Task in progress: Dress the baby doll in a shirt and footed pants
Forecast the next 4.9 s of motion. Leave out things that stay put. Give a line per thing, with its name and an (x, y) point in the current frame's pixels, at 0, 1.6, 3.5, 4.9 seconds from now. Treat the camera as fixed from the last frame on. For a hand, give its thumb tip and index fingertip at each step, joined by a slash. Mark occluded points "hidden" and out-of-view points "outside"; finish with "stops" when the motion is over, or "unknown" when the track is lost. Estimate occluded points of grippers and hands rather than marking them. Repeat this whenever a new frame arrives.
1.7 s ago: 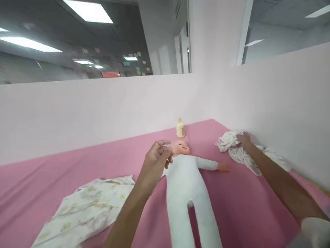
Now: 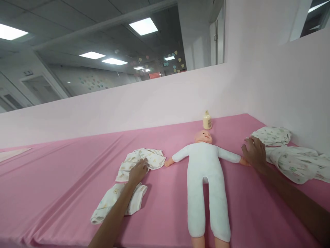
white baby shirt with animal print: (140, 163) (159, 184) outside hidden
left hand: (146, 166)/(148, 159) (153, 167)/(158, 168) outside/(110, 231) outside
right hand: (244, 144)/(244, 140) (183, 166)/(179, 172) outside outside

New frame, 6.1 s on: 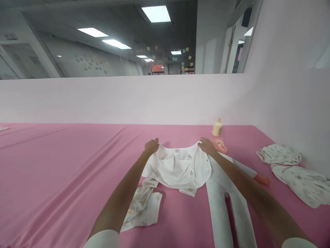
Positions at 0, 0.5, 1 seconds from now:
left hand: (158, 144)/(157, 143) (180, 153)/(181, 158) (214, 170)/(210, 171)
right hand: (200, 143)/(200, 144) (229, 156)/(227, 159) (236, 165)/(233, 168)

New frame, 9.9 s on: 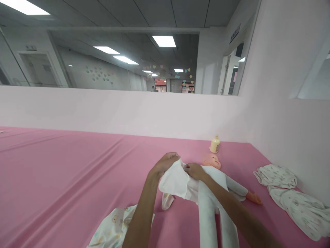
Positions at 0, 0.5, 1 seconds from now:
white baby shirt with animal print: (179, 182) (186, 188) (185, 186)
left hand: (182, 157)/(178, 162) (199, 175)/(201, 171) (193, 170)/(195, 167)
right hand: (184, 171)/(186, 171) (191, 164)/(189, 165) (186, 169)/(186, 168)

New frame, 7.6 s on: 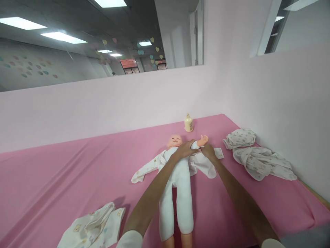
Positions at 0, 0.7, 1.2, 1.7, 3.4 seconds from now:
left hand: (200, 150)/(197, 147) (208, 146)/(204, 148) (204, 146)/(199, 153) (202, 145)/(200, 152) (190, 157)/(192, 157)

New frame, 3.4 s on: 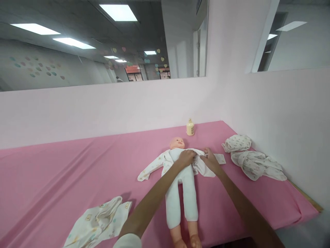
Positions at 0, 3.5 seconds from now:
left hand: (192, 157)/(194, 158) (170, 152)/(172, 149)
right hand: (202, 155)/(202, 149) (193, 152)/(195, 152)

